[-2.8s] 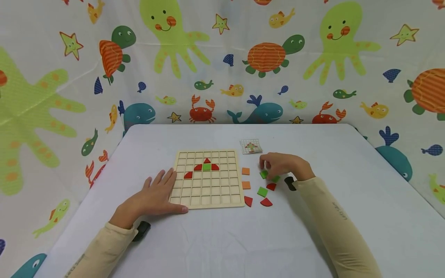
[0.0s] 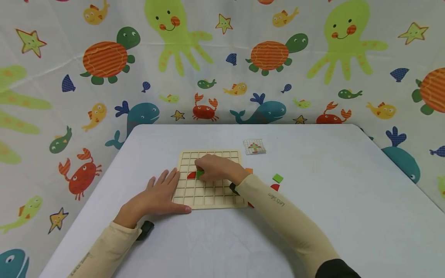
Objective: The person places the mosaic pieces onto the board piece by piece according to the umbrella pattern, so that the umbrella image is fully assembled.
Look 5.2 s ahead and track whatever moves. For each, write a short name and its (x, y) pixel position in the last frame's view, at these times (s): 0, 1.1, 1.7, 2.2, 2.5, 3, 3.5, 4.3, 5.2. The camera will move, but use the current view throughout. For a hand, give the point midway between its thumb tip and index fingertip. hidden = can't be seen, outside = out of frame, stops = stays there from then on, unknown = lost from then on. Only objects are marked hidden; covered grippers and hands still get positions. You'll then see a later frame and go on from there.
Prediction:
orange square tile: (249, 171) (249, 171) (247, 170) (247, 167) (247, 167) (247, 164) (235, 155) (211, 172) (209, 173)
right hand: (196, 177) (231, 159) (244, 170) (243, 168) (244, 169) (243, 165) (231, 157) (207, 172) (207, 175)

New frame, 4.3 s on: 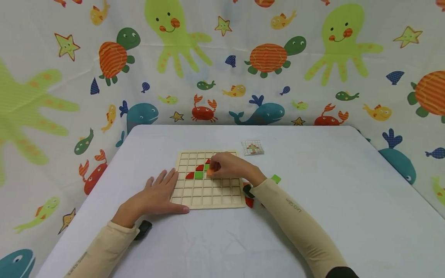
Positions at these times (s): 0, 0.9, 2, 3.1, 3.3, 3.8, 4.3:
green square tile: (276, 179) (276, 179) (276, 179) (273, 179) (268, 174) (267, 174) (266, 172)
right hand: (206, 174) (206, 176) (223, 165) (269, 180) (266, 177) (265, 175) (263, 173)

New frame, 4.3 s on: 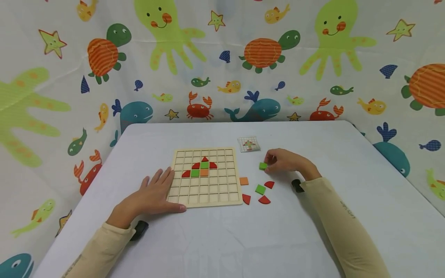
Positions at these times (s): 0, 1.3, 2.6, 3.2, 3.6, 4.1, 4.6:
green square tile: (264, 166) (231, 161) (213, 172) stops
right hand: (261, 168) (230, 163) (210, 174) (214, 171) (232, 170) (259, 182) (262, 182)

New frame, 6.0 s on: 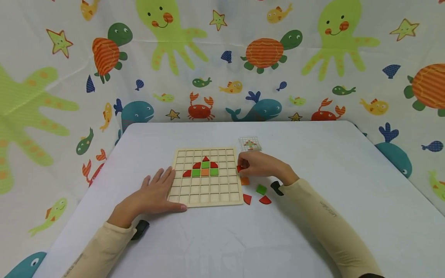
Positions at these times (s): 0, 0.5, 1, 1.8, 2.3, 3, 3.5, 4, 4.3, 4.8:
red quarter-circle tile: (240, 168) (225, 169) (223, 171) stops
green square tile: (261, 189) (261, 189) (261, 189) (261, 189) (261, 189) (261, 189) (261, 189) (261, 189) (264, 187) (253, 175)
right hand: (235, 172) (220, 173) (218, 174) (220, 175) (232, 171) (249, 183) (241, 184) (248, 187) (261, 190) (247, 180)

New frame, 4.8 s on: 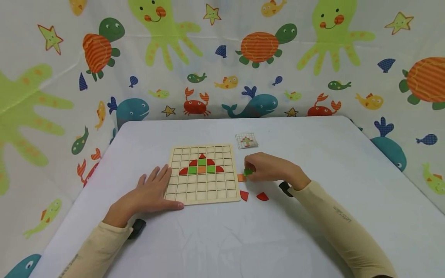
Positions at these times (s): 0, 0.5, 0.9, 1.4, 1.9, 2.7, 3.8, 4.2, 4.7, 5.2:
green square tile: (248, 171) (223, 168) (207, 166) (202, 175) (201, 177) (194, 170) stops
orange square tile: (241, 178) hidden hidden hidden hidden hidden (233, 169) (233, 161) (227, 153) (212, 158)
right hand: (243, 177) (217, 172) (201, 172) (198, 180) (200, 178) (190, 176) (230, 170) (231, 165) (221, 157) (205, 162)

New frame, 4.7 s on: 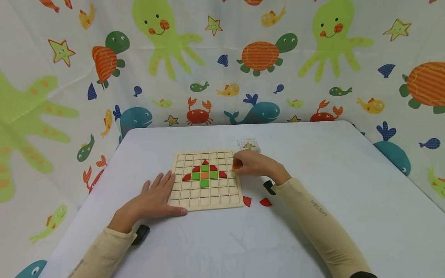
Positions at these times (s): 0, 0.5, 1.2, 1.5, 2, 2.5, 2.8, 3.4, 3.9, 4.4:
orange square tile: (236, 167) (222, 172) (205, 186) (204, 192) stops
red quarter-circle tile: (266, 202) (266, 202) (266, 202) (266, 202) (266, 202) (266, 202) (266, 202) (266, 203) (255, 189) (252, 183)
right hand: (231, 171) (215, 177) (200, 192) (199, 195) (201, 194) (206, 190) (225, 184) (256, 201) (253, 194) (247, 187)

